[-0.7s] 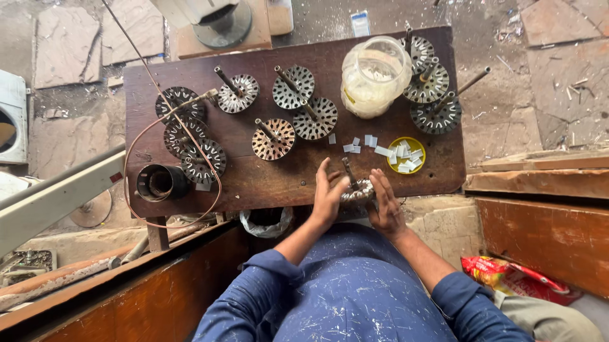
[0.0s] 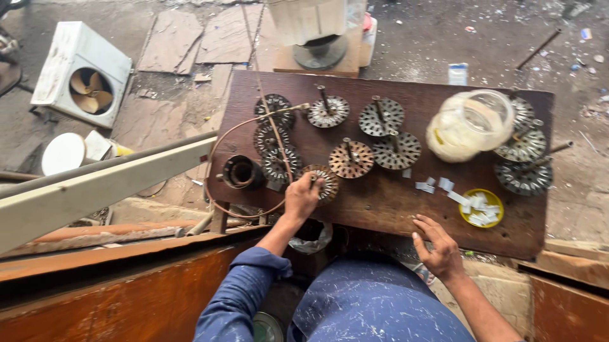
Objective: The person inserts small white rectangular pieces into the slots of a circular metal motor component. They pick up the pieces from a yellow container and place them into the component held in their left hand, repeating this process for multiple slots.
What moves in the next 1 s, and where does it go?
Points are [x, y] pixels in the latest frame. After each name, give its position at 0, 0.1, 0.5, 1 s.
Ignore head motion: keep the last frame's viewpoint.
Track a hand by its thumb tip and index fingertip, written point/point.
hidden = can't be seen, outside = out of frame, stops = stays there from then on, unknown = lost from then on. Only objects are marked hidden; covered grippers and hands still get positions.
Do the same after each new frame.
round slotted metal motor stator with shaft and white inserts: [320, 184] [320, 183] [316, 168] [315, 131]
left hand: [323, 179]/[318, 178] [321, 176]/[317, 175] [309, 153]/[307, 158] [307, 120]/[299, 122]
right hand: [417, 236]/[418, 221] [413, 231]/[414, 218] [403, 228]/[404, 218] [405, 240]/[408, 231]

